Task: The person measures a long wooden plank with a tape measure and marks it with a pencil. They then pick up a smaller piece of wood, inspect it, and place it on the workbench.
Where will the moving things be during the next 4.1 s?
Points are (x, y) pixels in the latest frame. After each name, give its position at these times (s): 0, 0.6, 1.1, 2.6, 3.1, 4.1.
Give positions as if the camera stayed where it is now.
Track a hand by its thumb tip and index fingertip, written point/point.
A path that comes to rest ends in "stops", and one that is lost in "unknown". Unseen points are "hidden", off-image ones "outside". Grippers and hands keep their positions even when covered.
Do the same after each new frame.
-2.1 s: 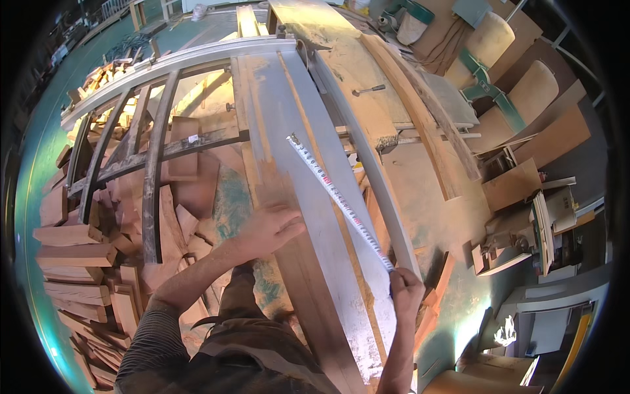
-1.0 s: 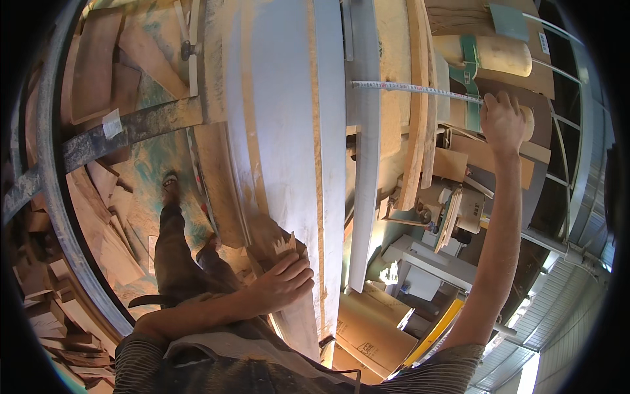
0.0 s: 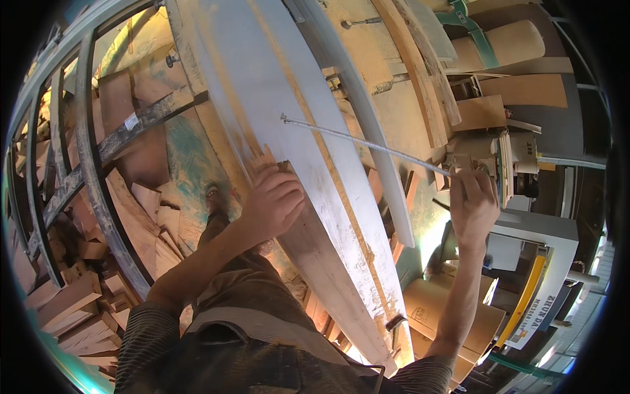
blue tape measure: (463, 181) (403, 326) (388, 345) (375, 375) (380, 374) (357, 379)
long wooden plank: (325, 271) (324, 261) (327, 266) (326, 289) (352, 327) (351, 325)
left hand: (301, 200)/(298, 197) (291, 170)/(289, 162) (292, 172)/(292, 165) (288, 212)/(289, 195) (345, 318)/(357, 303) (342, 318)/(357, 300)
right hand: (461, 178)/(460, 178) (417, 322)/(411, 317) (403, 345)/(398, 338) (387, 375)/(385, 369) (391, 375)/(389, 369) (367, 381)/(365, 375)

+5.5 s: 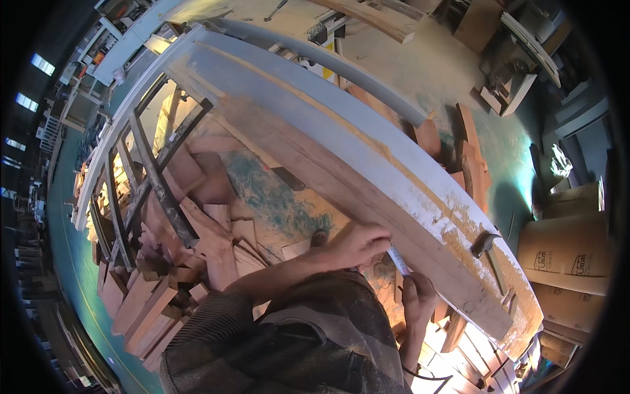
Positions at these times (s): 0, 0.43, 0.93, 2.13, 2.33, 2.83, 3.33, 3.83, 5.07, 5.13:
blue tape measure: (411, 282) (454, 297) (460, 262) (514, 329) (514, 328) (513, 327) (517, 318) (471, 278) (477, 260) (477, 263)
long wooden plank: (359, 197) (359, 197) (359, 197) (359, 197) (359, 197) (359, 197) (359, 197) (373, 221) (352, 196) (354, 198)
left hand: (387, 249)/(385, 243) (238, 92)/(240, 97) (240, 87)/(241, 87) (304, 134)/(290, 123) (307, 137)/(291, 125) (309, 141)/(296, 129) (319, 152)/(305, 139) (337, 162)/(325, 152) (346, 165)/(343, 158) (344, 165)/(341, 157)
right hand: (412, 282)/(412, 278) (455, 293)/(454, 291) (459, 260)/(458, 258) (513, 325)/(513, 324) (513, 324)/(513, 324) (512, 325)/(512, 324) (516, 317)/(516, 316) (474, 277)/(471, 272) (481, 246)/(475, 247) (483, 245)/(478, 247)

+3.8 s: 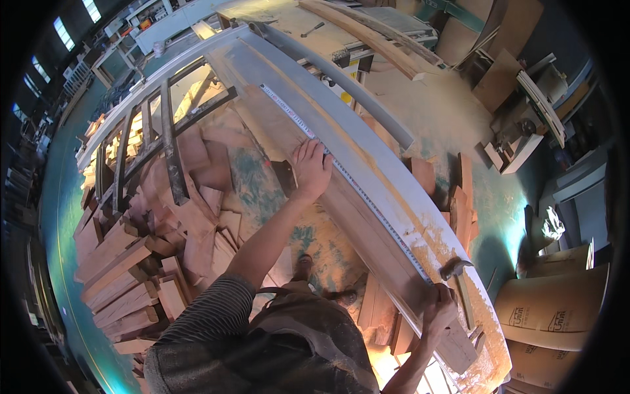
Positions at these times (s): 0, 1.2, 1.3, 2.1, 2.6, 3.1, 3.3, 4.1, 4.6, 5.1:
blue tape measure: (436, 293) (441, 270) (441, 271) (419, 317) (416, 325) (416, 326) (417, 327) (416, 324) stops
long wooden plank: (349, 217) (335, 186) (336, 188) (347, 210) (350, 204) stops
left hand: (330, 157)/(322, 147) (336, 159)/(335, 152) (335, 159)/(334, 151) stops
right hand: (439, 291)/(437, 287) (448, 257)/(442, 258) (450, 255)/(445, 256) (433, 305)/(428, 305) (430, 313)/(426, 314) (431, 317)/(426, 315) (433, 318)/(427, 316) (435, 315)/(426, 314) (438, 310)/(429, 309) (436, 310)/(429, 308)

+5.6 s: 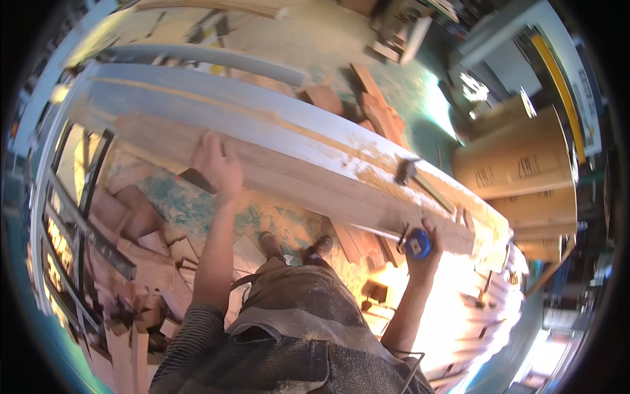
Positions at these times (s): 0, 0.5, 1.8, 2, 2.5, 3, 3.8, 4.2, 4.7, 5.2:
blue tape measure: (418, 243) (480, 276) (479, 241) stops
long wooden plank: (300, 183) (332, 201) (347, 209) (348, 211) (359, 225) (360, 231) (365, 225) (364, 205) (364, 195) (367, 210)
left hand: (224, 144)/(216, 136) (207, 137)/(191, 131) (273, 184)/(254, 184) (267, 186)/(254, 184) (249, 209)/(258, 194) (237, 219)/(249, 198) (259, 193)/(259, 180) (268, 160)/(234, 159) (286, 142)/(249, 143) (278, 170)/(243, 169)
right hand: (438, 228)/(425, 221) (494, 272)/(488, 265) (471, 229)/(461, 229) (470, 228)/(460, 229) (472, 249)/(464, 242) (470, 257)/(464, 248) (471, 240)/(463, 238) (469, 219)/(465, 224) (466, 209)/(465, 217) (473, 229)/(468, 230)

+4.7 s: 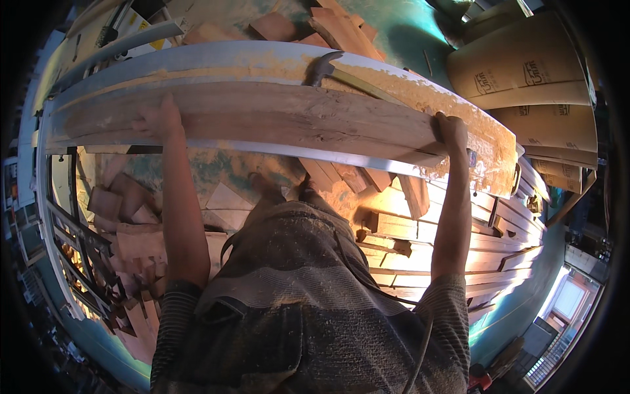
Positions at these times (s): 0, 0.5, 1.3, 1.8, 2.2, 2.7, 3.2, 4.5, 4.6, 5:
long wooden plank: (261, 115) (257, 128) (260, 149) (263, 176) (265, 186) (237, 162) (231, 132) (218, 104) stops
left hand: (168, 92)/(143, 108) (161, 123)/(143, 133) (152, 137)/(145, 148) (152, 161)/(156, 156) (164, 176)/(157, 172) (166, 163)/(154, 169) (154, 132)/(149, 137) (232, 158)/(226, 168) (233, 153)/(227, 160) (185, 116)/(172, 124)
right hand: (439, 114)/(442, 125) (449, 140)/(446, 143) (451, 164)/(449, 159) (449, 196)/(441, 183) (463, 185)/(455, 177) (441, 150)/(438, 146) (435, 199)/(428, 189) (349, 156)/(360, 114) (343, 159)/(355, 112) (339, 140)/(353, 109)

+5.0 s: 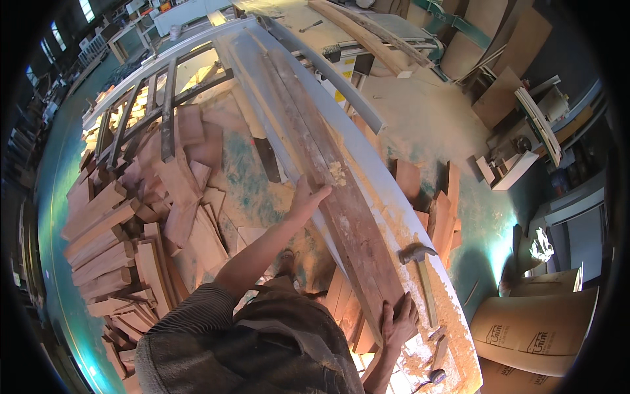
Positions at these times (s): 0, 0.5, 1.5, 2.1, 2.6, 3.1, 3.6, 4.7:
blue tape measure: (437, 376) (437, 376) (458, 323) (266, 206) (322, 90) (327, 60) (327, 60) (424, 182)
long wooden plank: (335, 187) (318, 203) (341, 171) stops
left hand: (329, 188)/(312, 175) (327, 157)/(297, 146) (300, 237)/(298, 235) (259, 210)/(260, 210) (226, 163)/(226, 160) (206, 183)/(205, 186) (215, 144)/(215, 144) (259, 162)/(257, 160)
right hand: (387, 303)/(411, 294) (430, 339)/(444, 335) (476, 319)/(467, 305) (267, 218)/(263, 197) (324, 97)/(319, 88) (327, 65)/(324, 59) (329, 65)/(324, 58) (435, 170)/(430, 171)

